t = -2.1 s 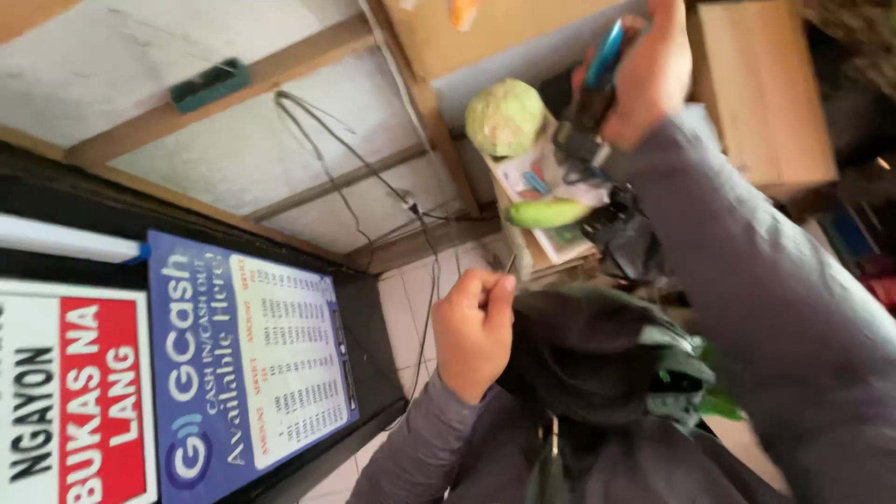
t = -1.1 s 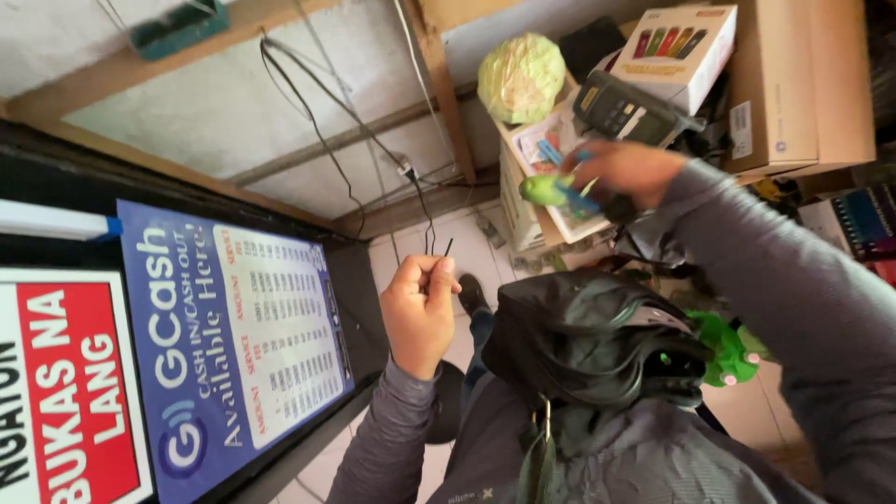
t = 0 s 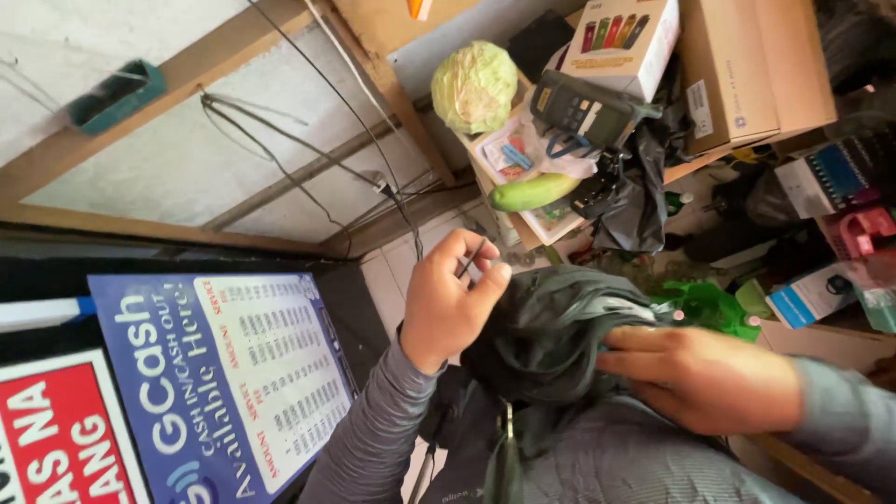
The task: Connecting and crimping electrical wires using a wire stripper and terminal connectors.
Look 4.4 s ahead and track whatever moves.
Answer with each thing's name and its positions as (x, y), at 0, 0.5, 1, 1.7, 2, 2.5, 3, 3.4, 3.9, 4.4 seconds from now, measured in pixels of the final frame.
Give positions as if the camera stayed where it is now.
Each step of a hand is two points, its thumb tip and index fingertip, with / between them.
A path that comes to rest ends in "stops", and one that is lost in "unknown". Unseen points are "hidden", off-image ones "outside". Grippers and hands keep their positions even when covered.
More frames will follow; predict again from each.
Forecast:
thin black cable: (470, 260) (495, 218) (575, 220) (590, 216) (596, 189) (693, 124) (608, 202) (580, 219) (568, 213) (571, 219)
small blue connector cap: hidden hidden hidden hidden (523, 155) (540, 159) (572, 167) (547, 193) (546, 194) (545, 202)
left hand: (504, 271)/(490, 260) (444, 189)/(493, 164) (533, 159)/(520, 151) (525, 160)/(524, 158) (524, 148)/(523, 146) (668, 146)/(698, 113) (562, 180)/(568, 156) (534, 205)/(531, 182) (536, 207)/(532, 183) (540, 217)/(532, 192)
right hand: (633, 392)/(600, 362) (500, 227)/(501, 209) (581, 208)/(578, 209) (601, 205)/(595, 206) (604, 182)/(597, 178) (701, 117)/(684, 125) (630, 191)/(629, 181) (590, 237)/(592, 219) (584, 232)/(586, 215) (579, 227)/(594, 221)

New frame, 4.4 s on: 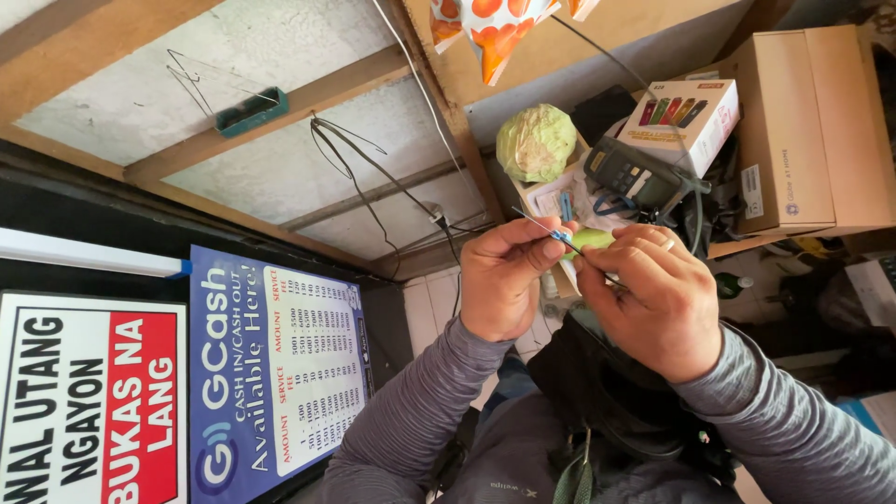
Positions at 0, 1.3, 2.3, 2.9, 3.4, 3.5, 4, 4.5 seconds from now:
thin black cable: (577, 251) (557, 261) (566, 258) (564, 263) (576, 267) (578, 266) (574, 263) (574, 259)
small blue connector cap: (560, 237) (548, 240) (554, 239) (544, 246) (560, 248) stops
left hand: (554, 249)/(550, 227) (542, 247)/(506, 253) (556, 245)/(547, 235) (546, 250)/(541, 255) (563, 256)/(550, 250) (566, 257)/(552, 252) (552, 255)/(555, 250) (563, 257)/(564, 248)
right hand: (583, 259)/(595, 255) (553, 276)/(569, 269) (564, 271)/(574, 257) (552, 269)/(562, 274) (572, 276)/(575, 260) (571, 277)/(576, 261) (575, 273)/(586, 259) (570, 261)/(576, 259)

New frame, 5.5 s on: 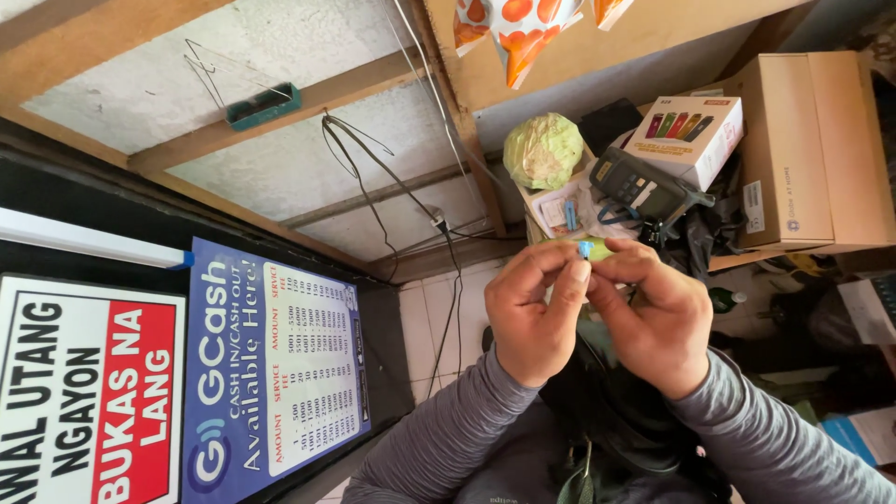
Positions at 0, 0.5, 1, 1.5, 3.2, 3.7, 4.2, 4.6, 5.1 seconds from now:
thin black cable: (589, 269) (598, 267) (600, 272) (605, 274) hidden hidden hidden (677, 266) (673, 294)
small blue connector cap: (584, 249) (591, 249) (593, 256) (602, 255) hidden hidden hidden (705, 230) (692, 271)
blue connector body: (570, 214) (570, 214) (570, 214) (570, 214) (570, 214) (570, 214) (570, 214) (570, 214) (596, 206)
left hand: (581, 266)/(580, 253) (593, 256)/(579, 249) (592, 262)/(588, 261) (601, 264)/(587, 251) unknown
right hand: (586, 275)/(598, 272) (589, 283)/(592, 272) (587, 288)/(589, 276) (602, 291)/(606, 280) unknown

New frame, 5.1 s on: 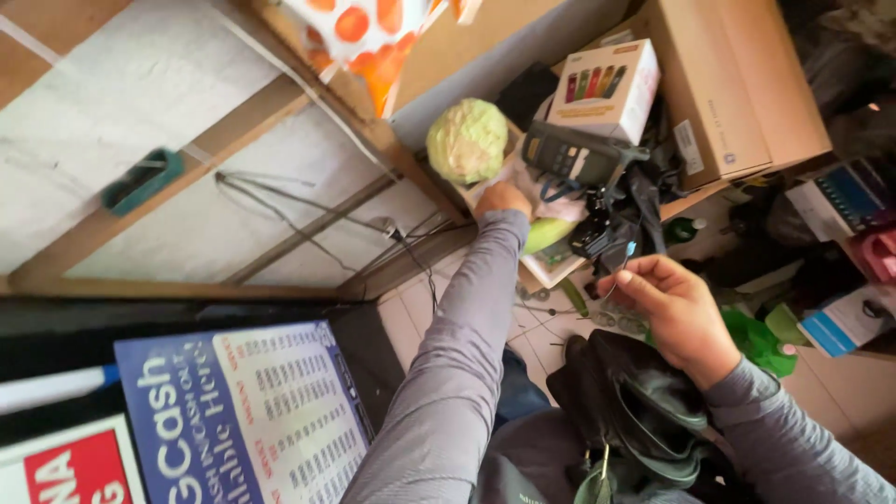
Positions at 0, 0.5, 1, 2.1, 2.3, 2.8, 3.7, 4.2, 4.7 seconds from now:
thin black cable: (617, 277) (584, 267) (542, 280) (550, 291) (457, 300) (572, 294) (548, 380) (519, 364) (511, 344)
small blue connector cap: (630, 249) (588, 243) hidden hidden hidden hidden hidden hidden hidden
blue connector body: (520, 205) (538, 192) (517, 247) (512, 263) (482, 259) (597, 355) (607, 442) (590, 362) (568, 355)
left hand: (519, 193)/(512, 195) (545, 206)/(536, 211) (522, 273)/(513, 261) (516, 271)/(516, 264) (490, 267)/(490, 262) (605, 369)/(599, 354) (621, 449)/(625, 434) (602, 388)/(600, 378) (575, 377)/(583, 370)
right hand: (628, 274)/(624, 272) (591, 269)/(593, 265) (539, 286)/(550, 277) (544, 304)/(555, 299) (699, 320)/(695, 300) (730, 482)/(713, 464) (665, 473)/(654, 412) (699, 484)/(698, 465) unknown

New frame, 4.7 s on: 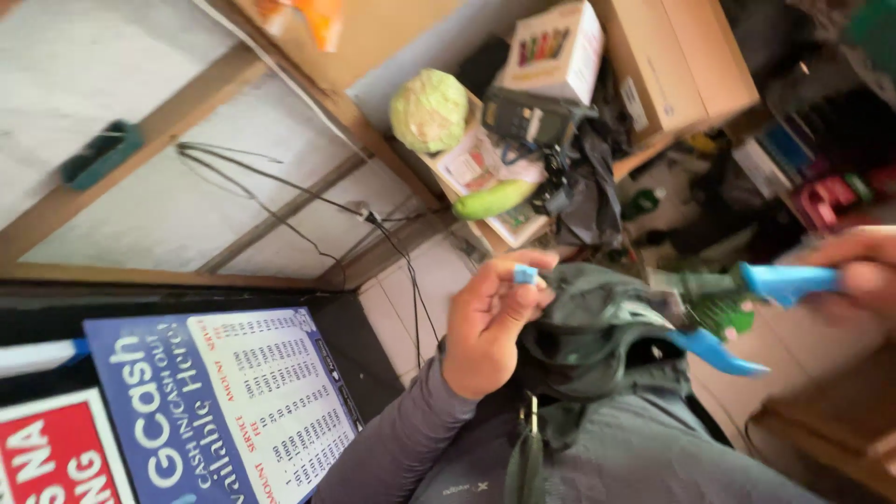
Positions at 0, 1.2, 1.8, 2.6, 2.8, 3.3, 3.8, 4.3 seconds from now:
blue-handled wire stripper: hidden (440, 271) (503, 214) (461, 259) (462, 263) (480, 304) (451, 291) (447, 292)
thin black cable: (469, 259) (387, 201) (352, 238) (360, 256) (357, 245) (371, 268) (361, 283) (371, 279)
blue connector body: (525, 276) (365, 236) (376, 257) (399, 281) (396, 288) (378, 325) (393, 316) (399, 318)
left hand: (527, 282)/(535, 281) (390, 253)/(402, 245) (378, 267)/(389, 250) (405, 289)/(401, 260) (403, 298)/(401, 267) (381, 339)/(382, 304) (397, 325)/(400, 296) (408, 328)/(408, 299)

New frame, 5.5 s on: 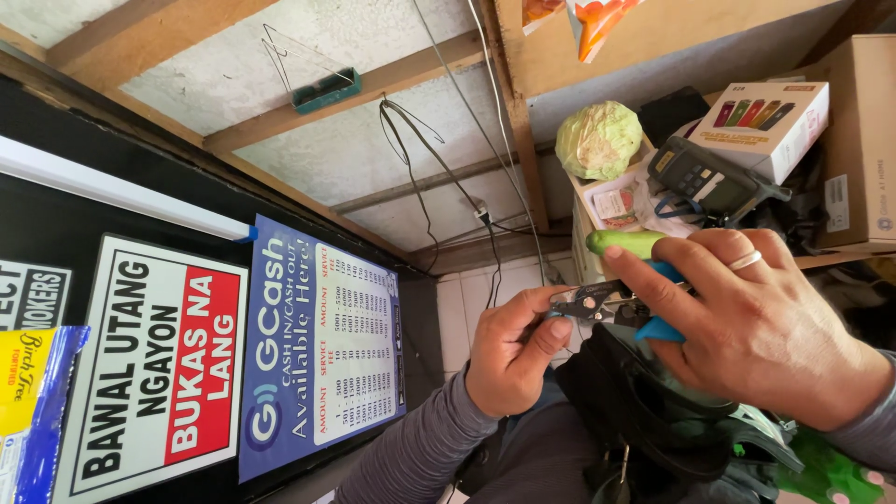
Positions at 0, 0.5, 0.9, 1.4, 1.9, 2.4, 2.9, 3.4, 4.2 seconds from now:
blue-handled wire stripper: (627, 304) (628, 298) (767, 204) (647, 289) (648, 286) (684, 250) (771, 242) (665, 231) (665, 215)
thin black cable: (540, 263) (535, 264) (534, 254) (544, 246) (543, 248) (533, 243) (535, 235) (538, 225) (583, 256)
blue connector body: (556, 314) (562, 309) (571, 293) (575, 283) (579, 286) (584, 280) (590, 263) (572, 247) (606, 247)
left hand: (566, 321)/(578, 296) (566, 318)/(579, 296) (571, 307)/(585, 283) (578, 298)/(589, 273) (586, 300)/(590, 278) (585, 293)/(594, 275) (588, 273)/(602, 258) (573, 256)/(576, 252) (595, 253)/(594, 240)
right hand: (660, 344)/(613, 252) (671, 335)/(618, 250) (735, 247)/(747, 169) (679, 332)/(640, 240) (679, 323)/(636, 237) (717, 278)/(694, 202) (771, 246)/(751, 212) (654, 248)/(667, 216) (613, 255)/(600, 240)

